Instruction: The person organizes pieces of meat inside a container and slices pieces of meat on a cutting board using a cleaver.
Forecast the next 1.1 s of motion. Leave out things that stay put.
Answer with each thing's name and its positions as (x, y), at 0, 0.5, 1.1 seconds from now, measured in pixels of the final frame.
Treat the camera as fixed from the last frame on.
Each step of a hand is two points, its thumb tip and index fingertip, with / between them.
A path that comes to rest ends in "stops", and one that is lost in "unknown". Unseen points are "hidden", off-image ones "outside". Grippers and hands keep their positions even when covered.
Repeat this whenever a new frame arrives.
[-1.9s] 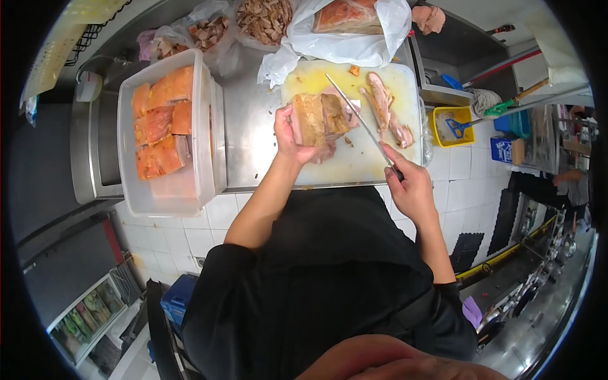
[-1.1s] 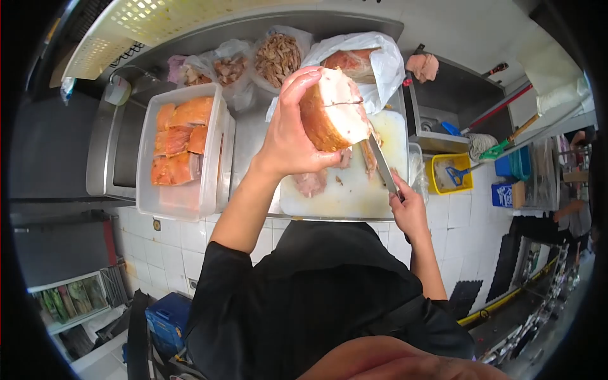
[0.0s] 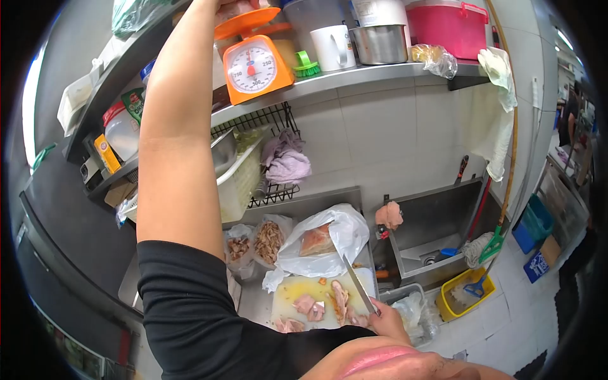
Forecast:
chunk of pork with golden skin: (237, 9) (233, 14) (227, 20)
left hand: (256, 5)/(262, 9) (268, 9)/(266, 21) (267, 11)/(262, 18)

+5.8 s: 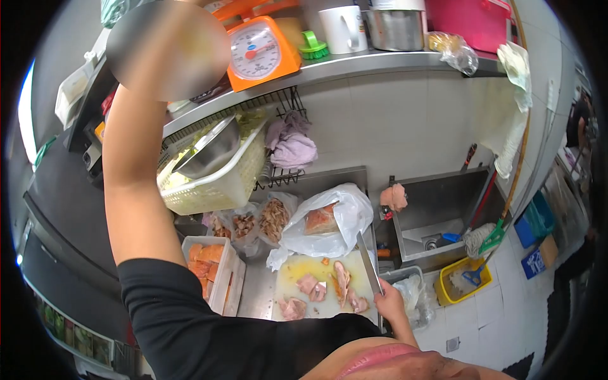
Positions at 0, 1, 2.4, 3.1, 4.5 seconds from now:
cleaver with black handle: hidden (355, 307) (354, 322) (348, 320) (354, 319)

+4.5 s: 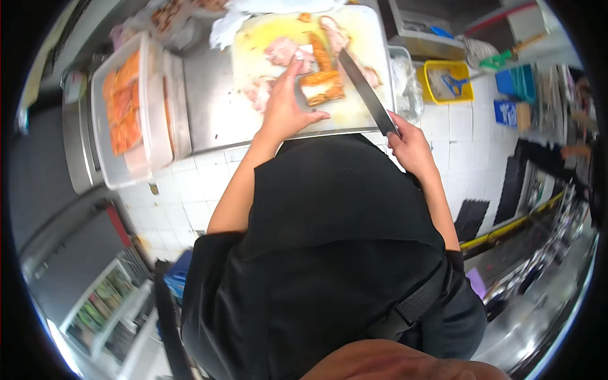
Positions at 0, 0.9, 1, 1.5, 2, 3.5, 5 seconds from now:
cleaver with black handle: (371, 101) (361, 101) (360, 102) (347, 96) (349, 104) (403, 74) (435, 76)
small thin meat trimming: hidden hidden hidden hidden hidden (368, 36) (352, 1)
left hand: (327, 113)/(305, 64) (327, 101)/(318, 71) (328, 102)/(317, 71) (326, 104)/(316, 71) (327, 102)/(315, 72) (362, 35)/(360, 26) (368, 44)/(375, 31)
right hand: (392, 135)/(386, 113) (376, 136)/(377, 130) (375, 137)/(375, 133) (358, 126)/(358, 121) (362, 137)/(362, 133) (407, 107)/(412, 94) (435, 96)/(438, 88)

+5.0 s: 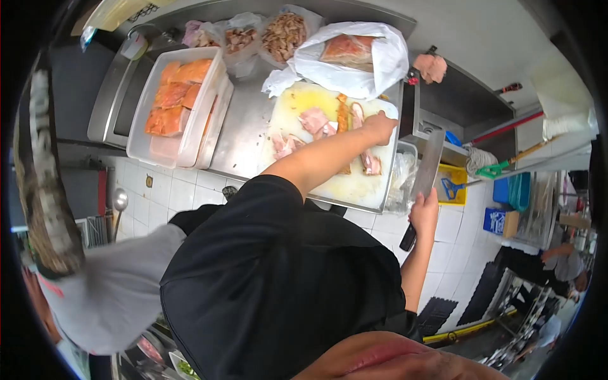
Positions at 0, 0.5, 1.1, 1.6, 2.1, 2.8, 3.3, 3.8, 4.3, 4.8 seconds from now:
cleaver with black handle: (427, 176) (422, 177) (417, 176) (413, 185) (413, 181) (397, 177) (370, 212) (359, 201) (373, 206) (369, 203)
chunk of pork with golden skin: (346, 168) (346, 168) (346, 168) (346, 168) (346, 168) (335, 160) (333, 161) (329, 159) (344, 163) (345, 167)
left hand: (383, 138)/(392, 127) (389, 138)/(393, 131) (353, 108)/(355, 104) (362, 93)/(361, 83) (308, 67)/(304, 68) (329, 165)/(333, 136) (335, 167)/(332, 152) (336, 170)/(319, 149) (354, 177)/(335, 147) (348, 164)/(343, 148)
right hand: (421, 193)/(426, 186) (413, 196)/(416, 192) (411, 192)/(416, 187) (406, 202)/(410, 199) (406, 203)/(409, 198) (392, 201)/(397, 194) (377, 237)/(379, 230) (369, 221)/(366, 215) (383, 230)/(383, 222) (378, 228)/(380, 222)

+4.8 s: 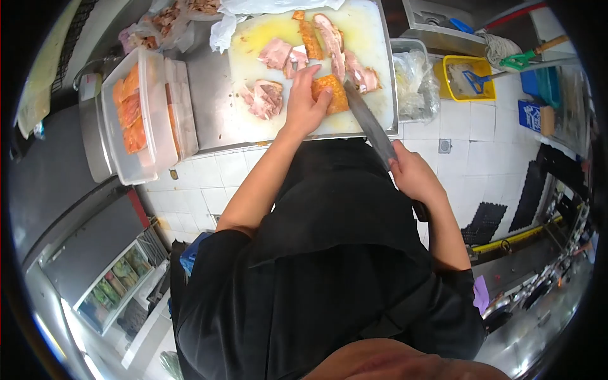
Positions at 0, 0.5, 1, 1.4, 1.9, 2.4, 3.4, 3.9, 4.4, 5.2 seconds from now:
cleaver with black handle: (373, 130) (343, 84) (342, 89) (345, 97) (349, 105) (406, 78) (357, 105) (345, 98) (342, 104) (397, 82)
chunk of pork with golden skin: (330, 94) (337, 99) (341, 98) (340, 98) (336, 100) (325, 103) (333, 95) (334, 99) (332, 101) (316, 94)
left hand: (331, 91)/(318, 73) (331, 95)/(325, 79) (334, 95)/(328, 79) (333, 93)/(326, 77) (334, 96)/(328, 80) (308, 118)/(343, 94) (327, 85)/(319, 78) (322, 89)/(315, 82) (323, 91)/(316, 83) (333, 103)/(308, 76)
right hand: (392, 160)/(394, 150) (363, 120)/(368, 112) (365, 122)/(370, 116) (368, 136)/(368, 125) (363, 140)/(364, 130) (407, 113)/(414, 105) (380, 143)/(378, 129) (369, 134)/(371, 123) (368, 143)/(368, 132) (401, 105)/(405, 90)

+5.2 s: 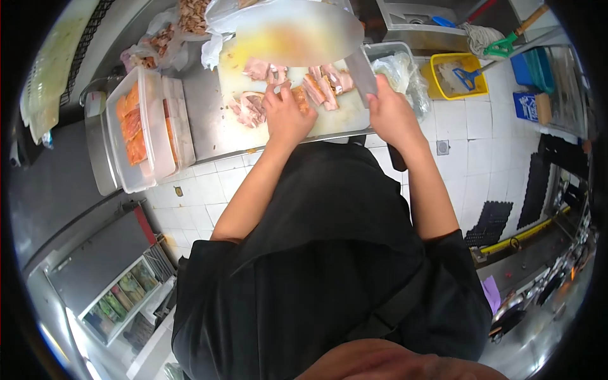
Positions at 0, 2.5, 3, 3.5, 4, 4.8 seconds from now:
cleaver with black handle: (363, 76) hidden hidden (373, 35) (321, 100) (323, 119)
chunk of pork with golden skin: (297, 100) hidden hidden hidden (289, 98) (282, 102)

